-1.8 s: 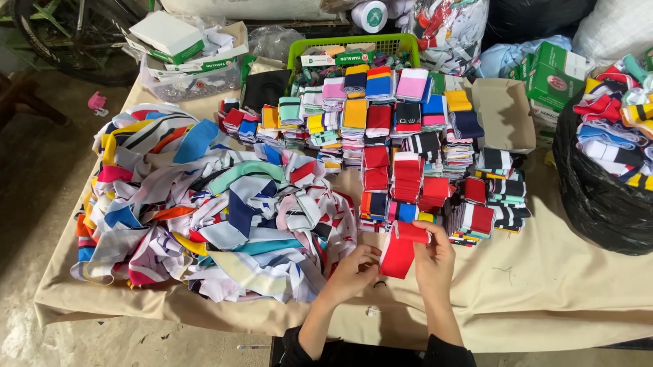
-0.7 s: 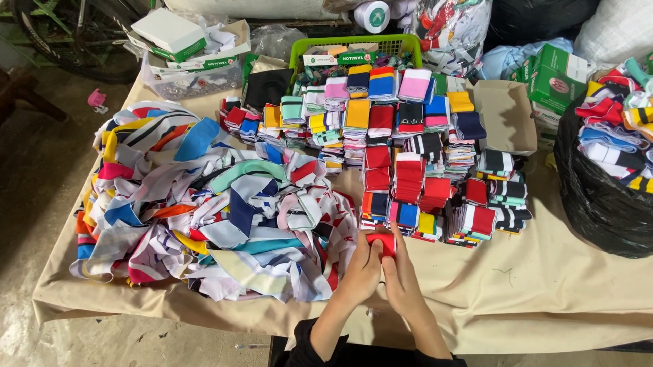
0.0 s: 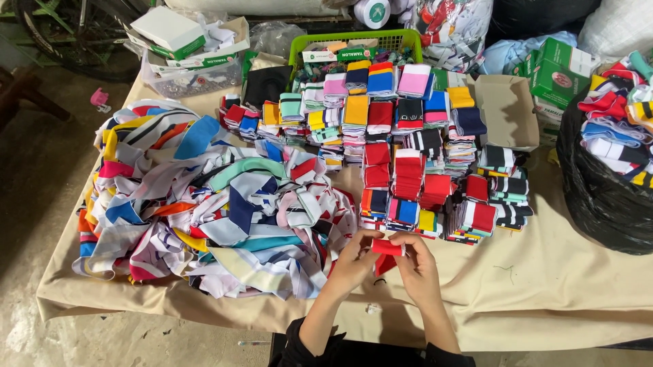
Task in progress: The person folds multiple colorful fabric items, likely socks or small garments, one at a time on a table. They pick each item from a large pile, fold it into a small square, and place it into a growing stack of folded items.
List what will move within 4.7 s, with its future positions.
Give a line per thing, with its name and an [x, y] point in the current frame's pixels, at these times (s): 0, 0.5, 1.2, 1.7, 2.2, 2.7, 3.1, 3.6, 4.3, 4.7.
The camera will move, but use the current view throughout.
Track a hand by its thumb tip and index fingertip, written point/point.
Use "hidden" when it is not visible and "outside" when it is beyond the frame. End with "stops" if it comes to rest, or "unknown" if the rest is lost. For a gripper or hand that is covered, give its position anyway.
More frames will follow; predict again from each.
red fabric strip with white edge: [386, 252] [381, 258] [379, 250] [383, 244] [381, 253] [393, 251] [491, 221] [441, 222] [380, 206] [378, 204]
left hand: [382, 246]/[383, 237] [376, 243]/[378, 238] [374, 242]/[378, 235] [378, 243]/[376, 231] [371, 245]/[370, 231] [380, 249]/[374, 229] [363, 248]/[359, 229] [362, 241]/[361, 228] [369, 208]/[367, 221] [370, 209]/[358, 205]
right hand: [396, 250]/[392, 243] [396, 259]/[383, 252] [386, 248]/[383, 225] [389, 247]/[385, 237] [395, 257]/[383, 239] [399, 252]/[394, 248] [499, 224]/[501, 219] [454, 225]/[457, 218] [424, 233]/[421, 225] [428, 235]/[422, 228]

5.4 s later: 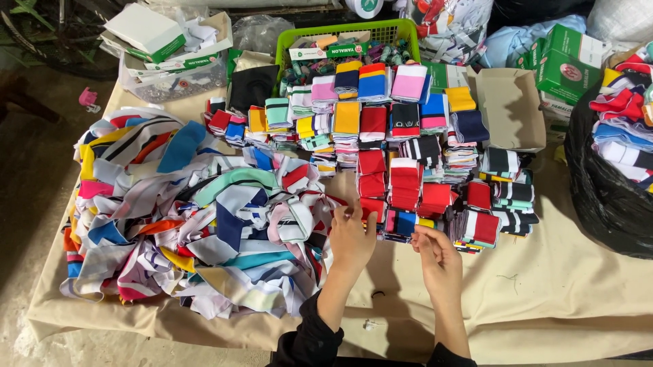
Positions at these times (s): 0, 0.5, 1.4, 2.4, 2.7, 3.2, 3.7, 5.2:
red fabric strip with white edge: [372, 209] [356, 203] stops
white fabric strip with black stripe: [294, 220] [294, 211] [343, 251] [355, 269] [358, 270] [361, 263] [363, 266] [367, 261]
left hand: [372, 214]/[358, 203] [322, 225]/[311, 216] [342, 233]/[339, 208] [361, 269]/[343, 223] [368, 273]/[354, 273] [365, 242]/[370, 239] [365, 242]/[367, 247] [366, 249]/[365, 229]
right hand: [421, 237]/[416, 229] [417, 239]/[412, 231] [363, 256]/[365, 255] [386, 245]/[377, 231] [395, 237]/[388, 234] [382, 251]/[375, 252] [386, 246]/[391, 260] [387, 245]/[386, 246]

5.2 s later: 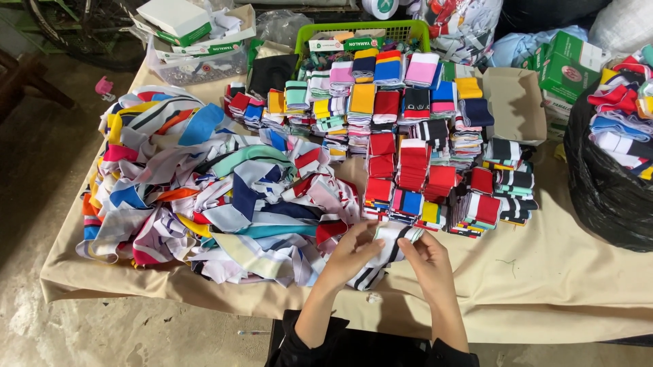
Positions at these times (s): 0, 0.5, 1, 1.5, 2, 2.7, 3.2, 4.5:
left hand: [382, 241]/[380, 223] [380, 237]/[381, 239] [380, 240]/[389, 236] [379, 238]/[389, 232] [383, 239]/[379, 249] [380, 255]/[388, 234] [361, 233]/[370, 244] [377, 237]/[380, 234]
right hand: [402, 240]/[401, 241] [402, 244]/[400, 238] [410, 245]/[396, 237] [409, 242]/[398, 236] [408, 240]/[398, 233] [405, 247]/[397, 239] [407, 248]/[393, 248] [392, 249]/[393, 252]

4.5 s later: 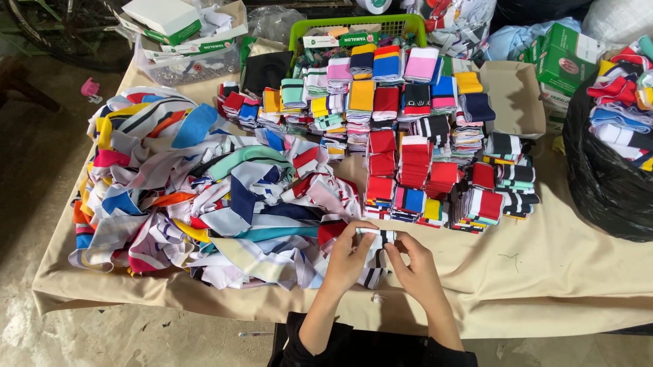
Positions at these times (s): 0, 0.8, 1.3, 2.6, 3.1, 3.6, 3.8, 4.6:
white fabric strip with black stripe: [375, 246] [391, 238] [385, 232] [383, 250] [379, 251] [379, 244] [385, 240] [393, 249]
left hand: [372, 234]/[375, 231] [381, 242]/[374, 214] [375, 239]/[368, 214] [370, 237]/[386, 234] [372, 237]/[376, 241] [369, 232]/[377, 222] [384, 242]/[386, 226] [367, 235]/[377, 236]
right hand: [387, 245]/[389, 248] [403, 239]/[400, 240] [392, 243]/[387, 230] [406, 246]/[392, 253] [402, 244]/[386, 243] [389, 248]/[385, 240] [393, 243]/[391, 238] [409, 241]/[399, 241]

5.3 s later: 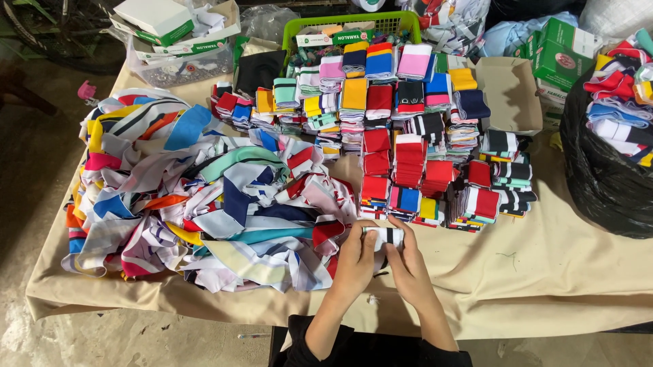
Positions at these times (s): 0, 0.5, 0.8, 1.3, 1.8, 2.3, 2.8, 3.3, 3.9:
right hand: [390, 243]/[388, 218] [401, 248]/[393, 236] [404, 240]/[393, 239] [391, 242]/[390, 221] [391, 237]/[388, 215] [396, 237]/[391, 227] [400, 250]/[385, 240] [394, 245]/[382, 219] [391, 244]/[389, 240]

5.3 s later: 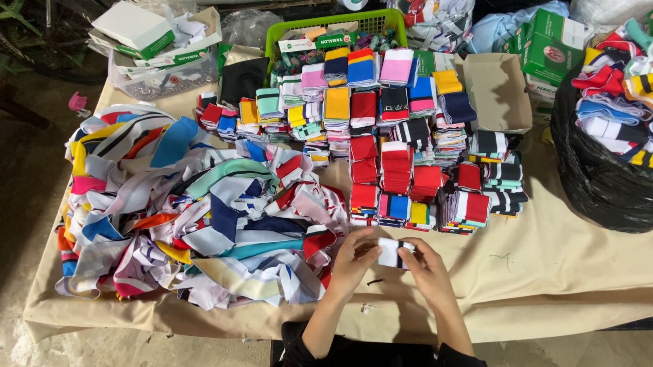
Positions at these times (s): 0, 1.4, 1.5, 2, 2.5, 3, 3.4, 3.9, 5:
white fabric strip with black stripe: [395, 253] [473, 212] [471, 212] [473, 209] [473, 203] stops
navy and pale blue fabric strip: [223, 217] [223, 217] [223, 217] [223, 217] [223, 217] [223, 217] [223, 217] [281, 216] [332, 242]
left hand: [381, 249]/[374, 231] [417, 266]/[422, 259] [417, 267]/[423, 260] [414, 269]/[421, 261] [374, 265]/[377, 252] [332, 240]/[330, 220] [285, 215]/[267, 206] [324, 230]/[331, 220] [264, 200]/[271, 187]
right hand: [401, 250]/[396, 247] [482, 209]/[487, 203] [482, 209]/[486, 203] [482, 205]/[500, 189] [474, 220]/[496, 203] [400, 252]/[395, 239] [399, 253]/[393, 240] [392, 255]/[387, 244] [433, 274]/[412, 267]

